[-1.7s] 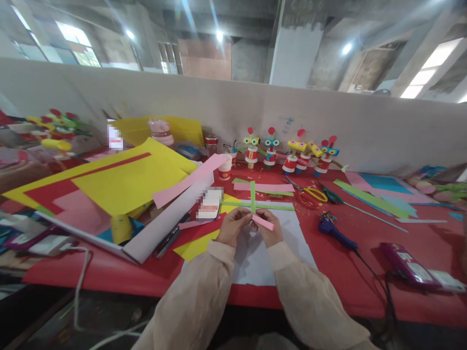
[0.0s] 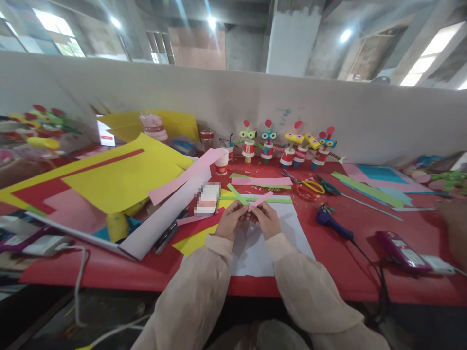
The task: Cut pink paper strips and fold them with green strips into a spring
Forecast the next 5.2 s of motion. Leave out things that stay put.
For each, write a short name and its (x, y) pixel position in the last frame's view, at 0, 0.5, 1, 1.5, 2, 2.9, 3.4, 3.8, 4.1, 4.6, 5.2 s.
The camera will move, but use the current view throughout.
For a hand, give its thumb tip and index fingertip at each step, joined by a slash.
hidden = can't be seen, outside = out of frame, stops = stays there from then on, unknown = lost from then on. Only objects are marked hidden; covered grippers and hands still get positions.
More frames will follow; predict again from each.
right hand: (252, 206)/(252, 209) (254, 204)/(253, 212) (248, 212)/(249, 212) (251, 207)/(251, 210) (251, 207)/(250, 208) (250, 209)/(249, 211) (250, 208)/(250, 212) (247, 212)/(248, 204) stops

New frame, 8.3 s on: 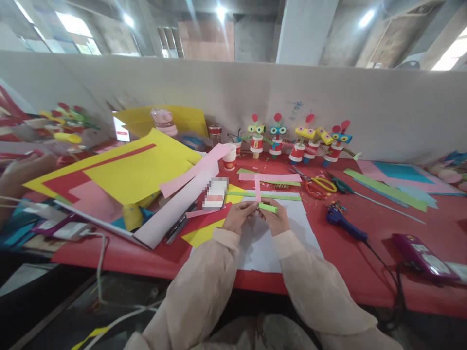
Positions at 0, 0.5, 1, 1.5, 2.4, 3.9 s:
left hand: (260, 204)/(260, 207) (258, 202)/(258, 204) (258, 204)/(256, 199) (259, 206)/(259, 199) (257, 204)/(254, 199) (257, 202)/(254, 197)

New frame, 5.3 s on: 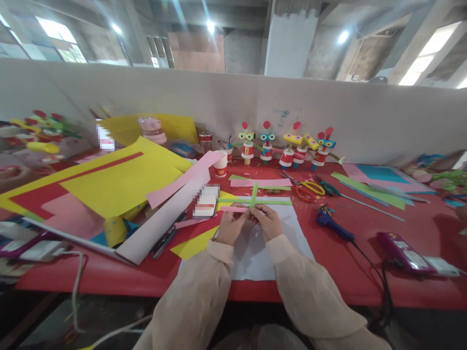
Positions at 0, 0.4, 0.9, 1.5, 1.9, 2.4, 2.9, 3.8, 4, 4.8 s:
left hand: (254, 214)/(248, 213) (252, 211)/(249, 211) (251, 213)/(245, 211) (249, 210)/(246, 206) (245, 207)/(245, 207) (247, 207)/(248, 207) (248, 209)/(243, 209) (252, 210)/(252, 212) stops

